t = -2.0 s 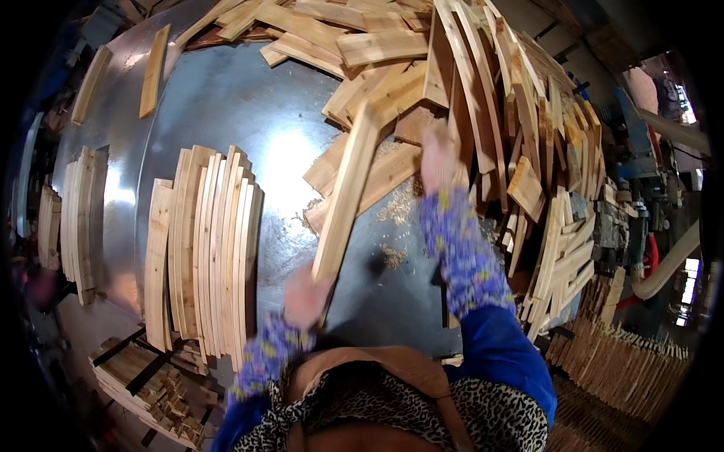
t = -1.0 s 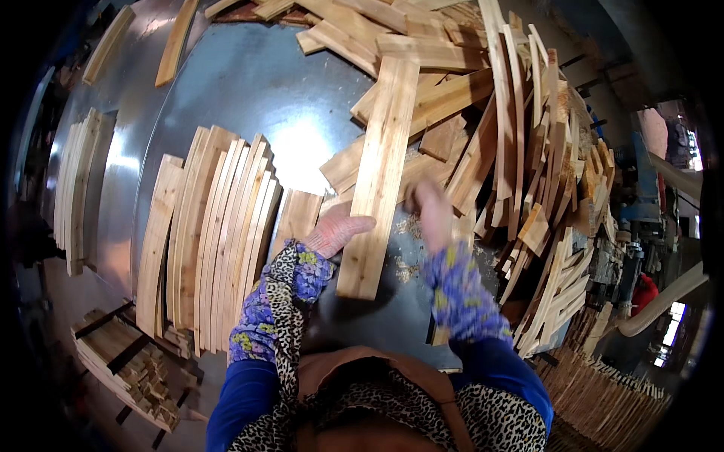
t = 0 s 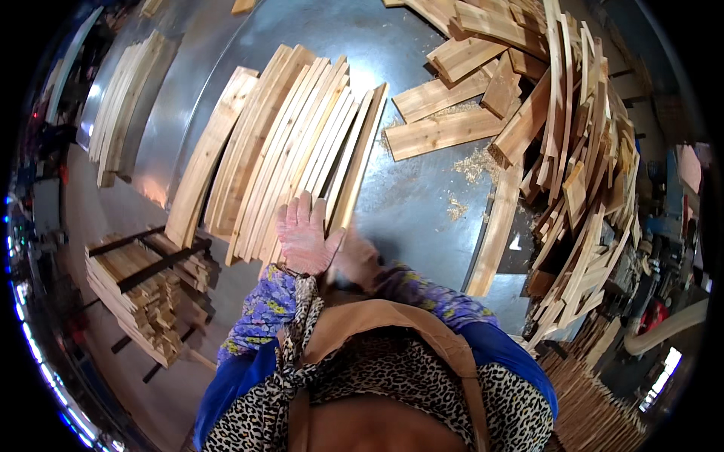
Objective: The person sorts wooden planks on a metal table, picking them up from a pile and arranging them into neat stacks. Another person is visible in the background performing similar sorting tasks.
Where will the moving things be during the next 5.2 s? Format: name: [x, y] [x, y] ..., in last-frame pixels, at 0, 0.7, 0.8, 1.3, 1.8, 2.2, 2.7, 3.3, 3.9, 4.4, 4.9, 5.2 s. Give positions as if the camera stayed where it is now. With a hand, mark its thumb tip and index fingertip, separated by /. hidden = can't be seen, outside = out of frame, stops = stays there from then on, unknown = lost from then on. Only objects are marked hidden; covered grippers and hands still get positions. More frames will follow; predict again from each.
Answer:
wide knotty plank: [360, 158] [268, 133] [259, 116] [268, 145] [236, 133] [236, 133] [236, 133] [236, 133] [236, 133] [236, 133] hidden hidden
plank with dark knot: [472, 59] [472, 59] [472, 59] [472, 59] [472, 59] [475, 65] [387, 124] [362, 117] [338, 123] [301, 140] [234, 118] [241, 119]
tan wooden plank: [500, 29] [500, 29] [500, 29] [500, 29] [500, 29] [500, 29] [500, 29] [500, 39] [362, 113] [342, 145] [257, 118] [258, 121]
reddish wooden plank: [524, 122] [524, 122] [524, 122] [524, 122] [524, 122] [524, 122] [524, 122] [524, 122] [524, 122] [524, 122] [524, 122] [533, 103]
left hand: [337, 229]/[317, 201] [232, 163]/[220, 137] [221, 153]/[214, 130] [159, 149]/[142, 143] [254, 160]/[258, 133] [271, 160]/[261, 136] [362, 147]/[371, 149] [342, 161]/[337, 151] [342, 171]/[330, 154] [283, 165]/[305, 169] [251, 203]/[250, 186] [244, 203]/[246, 186]
right hand: [327, 246]/[337, 227] [267, 185]/[275, 162] [270, 177]/[278, 150] [277, 136]/[306, 125] [279, 119]/[268, 104] [434, 57]/[478, 57] [361, 186]/[373, 166] [485, 35]/[474, 42] [323, 196]/[356, 169] [328, 205]/[342, 180] [270, 214]/[275, 198] [493, 141]/[528, 140]

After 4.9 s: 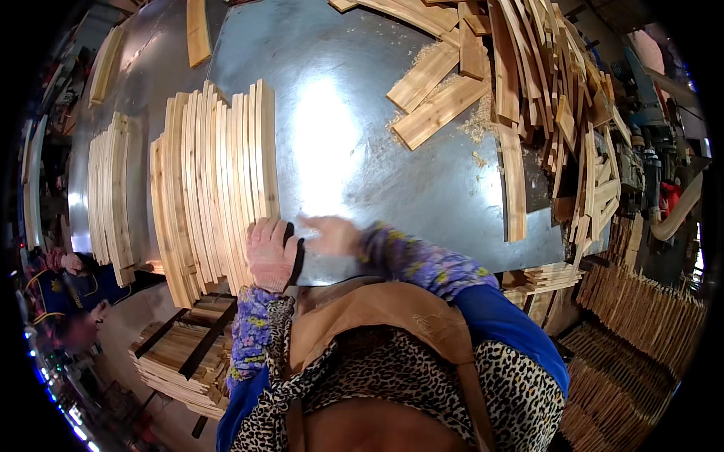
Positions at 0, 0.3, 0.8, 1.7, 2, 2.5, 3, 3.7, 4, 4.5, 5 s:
reddish wooden plank: [506, 70] [502, 58] [462, 88] [275, 180] [285, 190] hidden hidden hidden hidden hidden hidden
light wooden board: [423, 76] [423, 76] [423, 76] [423, 76] [423, 76] [423, 76] [423, 76] [413, 65] [427, 78] [312, 170] [410, 114]
left hand: [293, 238]/[284, 223] [283, 241]/[278, 225] [278, 242]/[251, 225] [276, 242]/[249, 229] [220, 239]/[215, 226] [214, 204]/[200, 176] [222, 235]/[183, 223] [291, 228]/[287, 211] [297, 224]/[290, 204] [229, 244]/[196, 238] [366, 213]/[336, 169]
right hand: [310, 242]/[307, 226] [481, 103]/[509, 92] [436, 139]/[448, 128] [240, 102]/[252, 79] [277, 198]/[295, 172] [269, 159]/[268, 151] [290, 187]/[312, 157] [369, 107]/[384, 97] [406, 98]/[429, 74] [324, 226]/[332, 183] [374, 233]/[386, 187]

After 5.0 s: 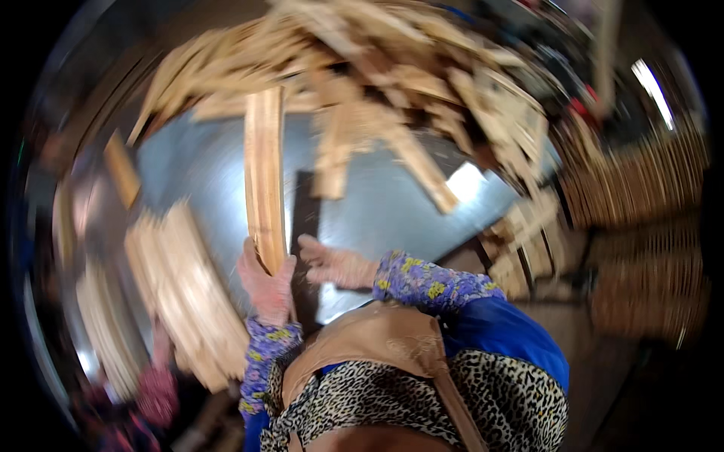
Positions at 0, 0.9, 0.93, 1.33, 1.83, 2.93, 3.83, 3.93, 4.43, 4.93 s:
knotty wooden board: [334, 153] [334, 153] [334, 153] [334, 153] [334, 153] [334, 153] [334, 153] [321, 155] [257, 215] [236, 241]
pale wooden slat: hidden [518, 126] [518, 126] [509, 103] [505, 116] [305, 251] [264, 254] [258, 248] [249, 231] [226, 251]
narrow wooden slat: hidden hidden hidden hidden [494, 185] [437, 232] [270, 245] [267, 242] [260, 222] [234, 246]
long golden plank: hidden hidden hidden hidden hidden hidden [239, 102] [239, 102] [239, 102] [222, 117]
left hand: [288, 264]/[253, 243] [525, 185]/[525, 163] [521, 173]/[522, 148] [505, 128]/[485, 99] [495, 149]/[474, 119] [293, 268]/[318, 255] [259, 260]/[285, 259] [255, 255]/[278, 254] [256, 259]/[275, 263] [250, 283]/[267, 282]
right hand: [309, 278]/[305, 239] [524, 242]/[520, 246] [529, 240]/[526, 243] [528, 168]/[534, 152] [512, 164]/[515, 155] [457, 286]/[464, 254] [294, 208]/[305, 185] [310, 184]/[327, 160] [275, 256]/[271, 244] [250, 145]/[251, 124]

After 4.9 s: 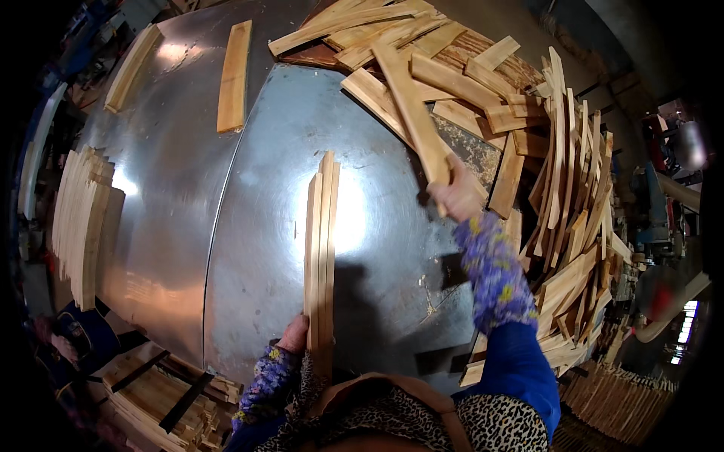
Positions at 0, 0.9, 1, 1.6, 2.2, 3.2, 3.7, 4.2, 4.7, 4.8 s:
knotty wooden board: [329, 260] [343, 242] [341, 238] [324, 237] [336, 233] hidden hidden hidden hidden hidden
pale wooden slat: [311, 262] [326, 244] [326, 242] [310, 235] [324, 230] [280, 223] [289, 250] hidden hidden hidden
narrow wooden slat: [321, 258] [334, 240] [333, 238] [318, 232] [334, 228] [289, 224] [298, 252] hidden hidden hidden
long golden plank: [412, 113] [264, 53] [264, 53] [264, 53] [264, 53] [264, 53] hidden hidden hidden hidden
long pale plank: [377, 102] [371, 210] [348, 214] [333, 215] [352, 228] hidden hidden hidden hidden hidden
broad tan plank: hidden [414, 93] [414, 93] [427, 125] [366, 222] hidden hidden hidden hidden hidden
brown wooden plank: [455, 82] [455, 82] [455, 82] [455, 82] [461, 100] [408, 196] [450, 322] [322, 374] [331, 377] [326, 403]
left hand: [314, 312]/[329, 317] [324, 270]/[361, 273] [326, 272]/[360, 275] [316, 270]/[342, 270] [323, 286]/[353, 286] [267, 309]/[243, 277] [300, 345]/[267, 308] [303, 346]/[264, 305] [300, 332]/[277, 296] [303, 322]/[299, 294]
right hand: [430, 188]/[442, 159] [374, 261]/[385, 232] [376, 218]/[375, 214] [416, 155]/[411, 151] [422, 116]/[426, 125] [391, 254]/[383, 213] [452, 301]/[458, 288] [352, 313]/[359, 289] [373, 315]/[371, 293] [385, 326]/[379, 296]

